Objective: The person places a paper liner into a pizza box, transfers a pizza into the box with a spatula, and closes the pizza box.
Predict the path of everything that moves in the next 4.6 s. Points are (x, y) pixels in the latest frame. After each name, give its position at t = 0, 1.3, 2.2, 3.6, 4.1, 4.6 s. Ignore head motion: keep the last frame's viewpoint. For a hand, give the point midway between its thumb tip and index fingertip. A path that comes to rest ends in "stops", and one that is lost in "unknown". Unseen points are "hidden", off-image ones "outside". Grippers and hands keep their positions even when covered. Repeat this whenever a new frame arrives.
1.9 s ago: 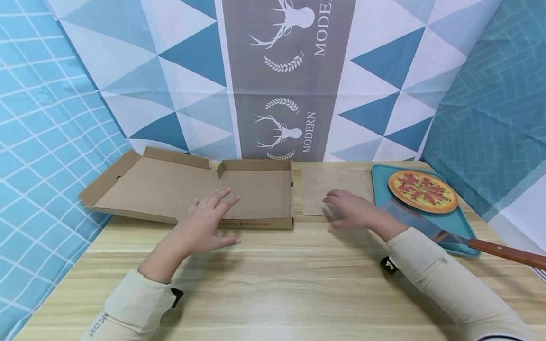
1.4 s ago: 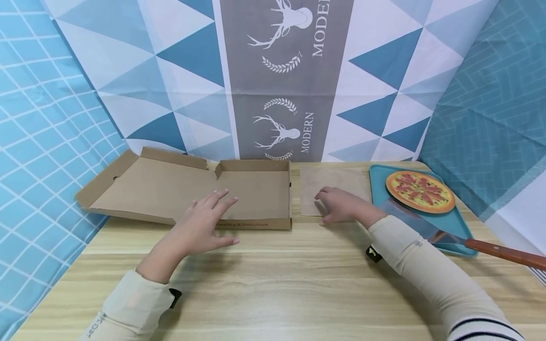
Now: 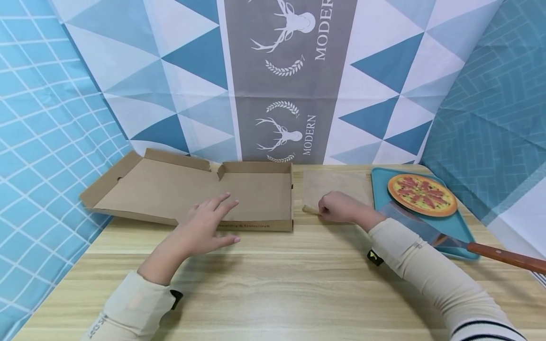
brown paper liner: (337, 188) (331, 170) (306, 172) (285, 185) (285, 191) (285, 192)
right hand: (323, 215) (330, 189) (318, 195) (298, 224) (325, 180) (317, 184)

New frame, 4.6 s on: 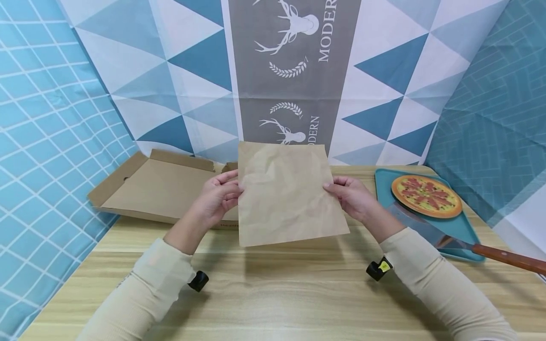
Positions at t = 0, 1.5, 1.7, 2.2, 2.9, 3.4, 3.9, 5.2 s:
brown paper liner: (288, 192) (282, 185) (281, 185) (269, 178) (254, 179) (247, 182) (247, 188) (251, 196)
left hand: (238, 179) (198, 207) (198, 210) (198, 210) (199, 213) (202, 215) stops
right hand: (320, 184) (310, 177) (308, 175) (294, 167) (273, 162) (263, 166) (263, 171) (286, 184)

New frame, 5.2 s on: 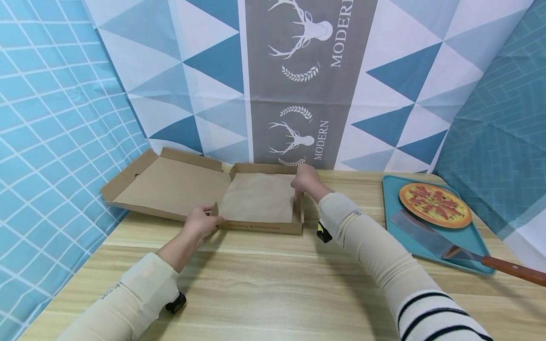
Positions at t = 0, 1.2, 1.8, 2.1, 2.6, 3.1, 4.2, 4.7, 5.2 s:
left hand: (212, 215) (212, 215) (213, 215) (213, 216) (214, 215) (213, 215) (213, 208) (227, 205) (241, 207)
right hand: (294, 186) (257, 191) (257, 204) (262, 203) (264, 203) (265, 203) (269, 198) (274, 199) (282, 204)

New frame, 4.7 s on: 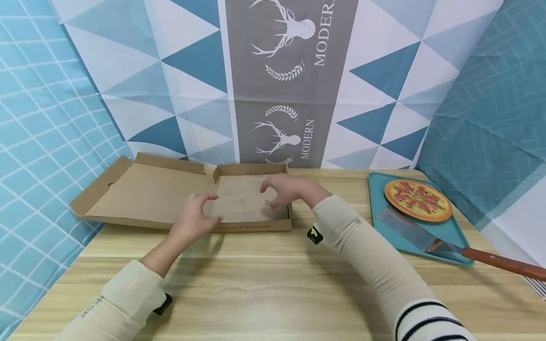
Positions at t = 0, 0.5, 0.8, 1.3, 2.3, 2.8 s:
left hand: (213, 209) (227, 211) (232, 211) (240, 217) (253, 224) (260, 225)
right hand: (261, 200) (269, 206) (275, 211) (290, 217) (348, 222) (383, 222)

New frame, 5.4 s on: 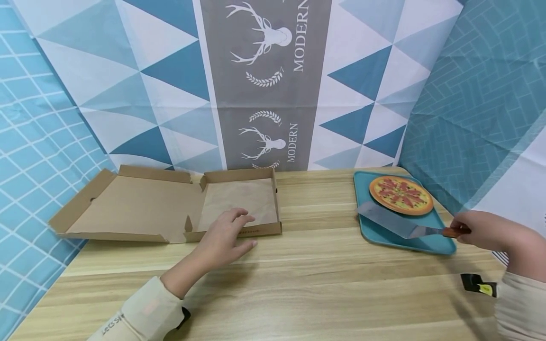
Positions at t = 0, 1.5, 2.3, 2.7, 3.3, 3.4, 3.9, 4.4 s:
metal spatula with wooden handle: hidden (348, 208) (317, 213) (315, 213) (306, 217) (310, 217) (320, 215) (348, 205)
left hand: (249, 232) (297, 213) (314, 220) (312, 221) (304, 223) (307, 223) (316, 221) (329, 211)

